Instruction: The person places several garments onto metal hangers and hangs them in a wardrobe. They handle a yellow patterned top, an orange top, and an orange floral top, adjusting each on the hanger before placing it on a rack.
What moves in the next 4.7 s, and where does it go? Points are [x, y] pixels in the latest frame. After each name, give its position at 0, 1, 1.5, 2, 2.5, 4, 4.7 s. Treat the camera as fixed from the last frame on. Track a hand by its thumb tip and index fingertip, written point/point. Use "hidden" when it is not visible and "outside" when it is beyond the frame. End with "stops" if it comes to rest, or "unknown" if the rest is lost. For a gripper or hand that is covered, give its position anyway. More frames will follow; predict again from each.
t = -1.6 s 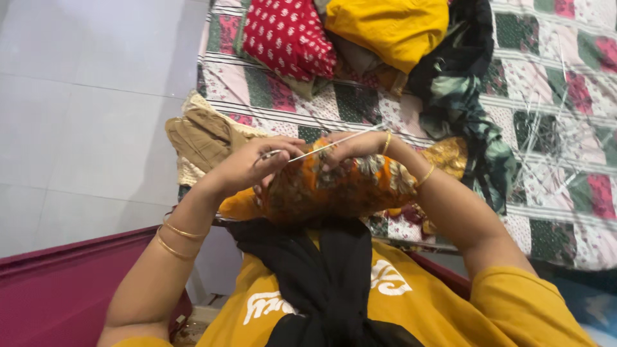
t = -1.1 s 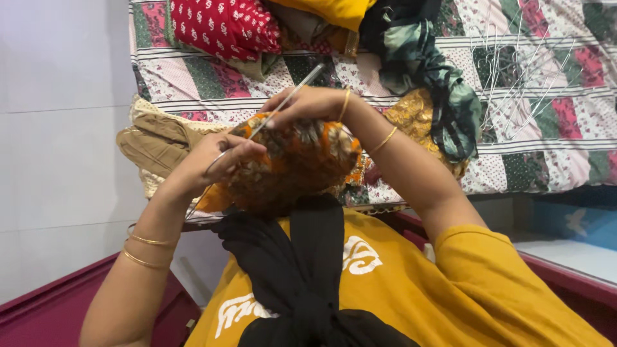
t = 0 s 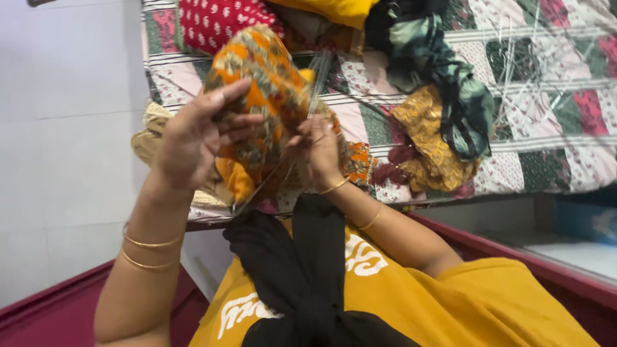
orange floral embroidered top: [265, 96] [315, 120] [307, 109] [278, 123] [265, 130] [193, 135] [176, 147]
metal wire hanger: [294, 145] [269, 93] [250, 83] [207, 129] [190, 139] stops
left hand: [213, 94]/[243, 81] [269, 121]/[261, 106] [281, 118]/[261, 101] [191, 160]/[201, 154] [136, 198]/[130, 195] [100, 171]/[91, 167] [144, 177]/[141, 173]
right hand: [319, 116]/[305, 126] [248, 100]/[242, 115] [223, 97]/[223, 102] [181, 142]/[182, 132] [242, 140]/[252, 127] [175, 195]/[167, 175] [204, 178]/[210, 165]

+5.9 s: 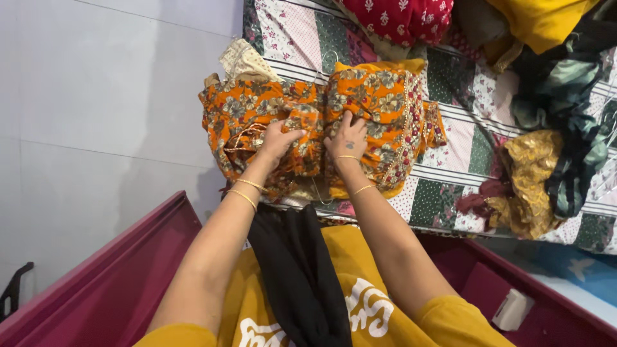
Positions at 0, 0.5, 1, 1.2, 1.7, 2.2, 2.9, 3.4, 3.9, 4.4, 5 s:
orange floral embroidered top: [318, 125] [319, 123] [316, 123] [313, 125] [313, 128] [304, 130] [310, 132] [313, 128] [319, 119] [318, 121] [318, 126]
left hand: [302, 132]/[301, 126] [342, 145]/[345, 124] [350, 139]/[353, 140] [353, 134]/[354, 135] [237, 155]/[216, 139] [219, 159]/[214, 162] [235, 148]/[243, 144] [219, 127]/[224, 124] [313, 130]/[320, 111] [328, 143]/[336, 121] [334, 142]/[337, 120]
right hand: [327, 139]/[348, 114] [356, 134]/[378, 116] [355, 148]/[376, 127] [351, 144]/[373, 122] [339, 138]/[358, 114] [263, 186]/[266, 166] [254, 197]/[253, 171] [334, 140]/[329, 130] [333, 133]/[333, 134] [343, 138]/[373, 100] [355, 151]/[380, 116]

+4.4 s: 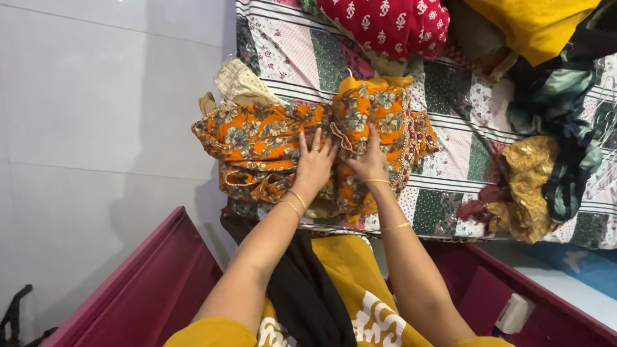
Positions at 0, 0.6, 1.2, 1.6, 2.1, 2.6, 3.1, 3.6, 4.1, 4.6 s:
orange floral embroidered top: [318, 143] [318, 147] [313, 141] [310, 146] [309, 153] [314, 154] [317, 153] [318, 153] [345, 147] [367, 153]
left hand: [329, 163]/[336, 141] [334, 162]/[337, 140] [345, 161]/[348, 140] [344, 172]/[346, 159] [263, 180]/[239, 181] [276, 184]/[249, 189] [256, 186]/[232, 190] [210, 229]/[203, 225] [227, 198]/[224, 194] [316, 169]/[319, 171]
right hand: [344, 159]/[373, 121] [357, 172]/[380, 137] [346, 181]/[365, 147] [339, 186]/[350, 154] [335, 180]/[349, 145] [332, 181]/[342, 145] [271, 183]/[259, 151] [232, 180]/[225, 173] [364, 154]/[364, 145] [416, 184]/[423, 173]

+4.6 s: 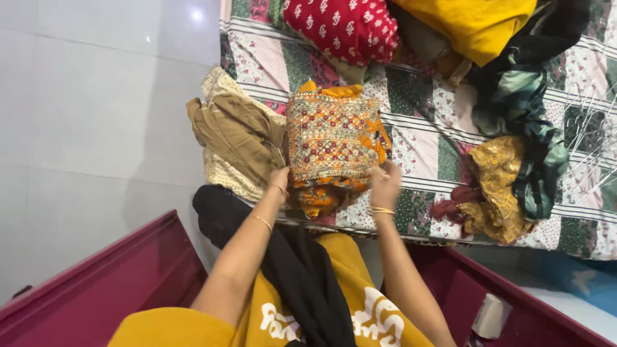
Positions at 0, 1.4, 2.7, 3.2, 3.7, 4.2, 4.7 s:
orange floral embroidered top: [333, 145] [317, 138] outside outside outside outside outside
metal wire hanger: [284, 149] hidden outside outside outside outside hidden
left hand: [289, 162]/[293, 165] [369, 188]/[352, 197] outside outside outside outside outside
right hand: [374, 170]/[382, 160] [369, 173]/[397, 144] [211, 294]/[196, 329] outside outside outside outside

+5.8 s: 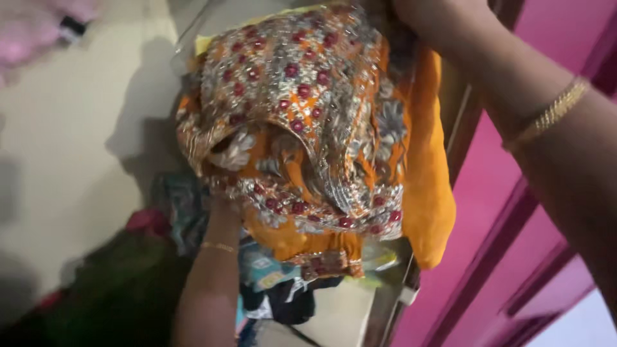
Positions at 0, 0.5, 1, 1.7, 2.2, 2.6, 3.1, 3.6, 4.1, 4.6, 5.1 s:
orange floral embroidered top: [299, 130] [301, 126] [286, 127] [314, 139] [306, 120] [306, 120] hidden hidden hidden hidden hidden
metal wire hanger: [265, 8] outside outside outside outside hidden hidden hidden hidden hidden hidden
tan brown garment: hidden hidden hidden hidden hidden hidden [500, 304] [500, 304] [500, 304] [500, 304] [494, 270]
left hand: [226, 149]/[249, 152] [225, 154]/[250, 151] [226, 170]/[252, 159] [283, 94]/[256, 54] [298, 166]/[271, 130] [321, 245]/[298, 207] [410, 303]/[405, 283] [422, 199]/[427, 191] [408, 204]/[419, 199] [419, 219]/[428, 216] [397, 226]/[399, 223]
right hand: outside/[383, 11] outside outside [276, 116]/[261, 59] [304, 179]/[287, 138] [371, 285]/[357, 260] [426, 324]/[421, 310] [447, 287]/[447, 288] outside [517, 334]/outside [516, 285]/[527, 295]

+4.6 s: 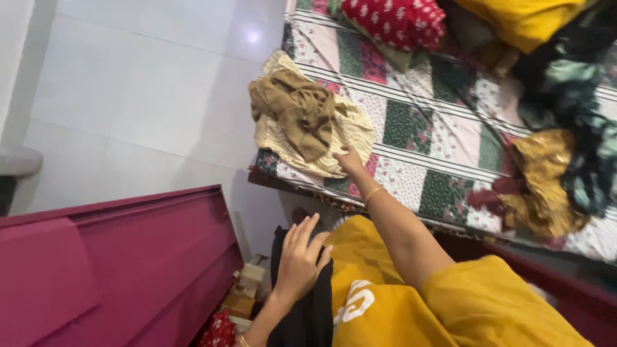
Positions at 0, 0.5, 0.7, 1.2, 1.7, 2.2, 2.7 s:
tan brown garment: [296, 113] [289, 103] [273, 89] [299, 140] [368, 220] [469, 189] [495, 151]
left hand: [328, 249]/[324, 234] [300, 241]/[292, 230] [291, 236]/[284, 225] [256, 216]/[252, 204] [369, 198]/[360, 166] [413, 135]/[447, 153] [489, 125]/[491, 91]
right hand: [331, 152]/[341, 146] [310, 111]/[315, 108] [292, 70]/[289, 63] [310, 136]/[297, 104] [376, 187]/[384, 174] [491, 159]/[495, 137] [505, 174]/[527, 110]

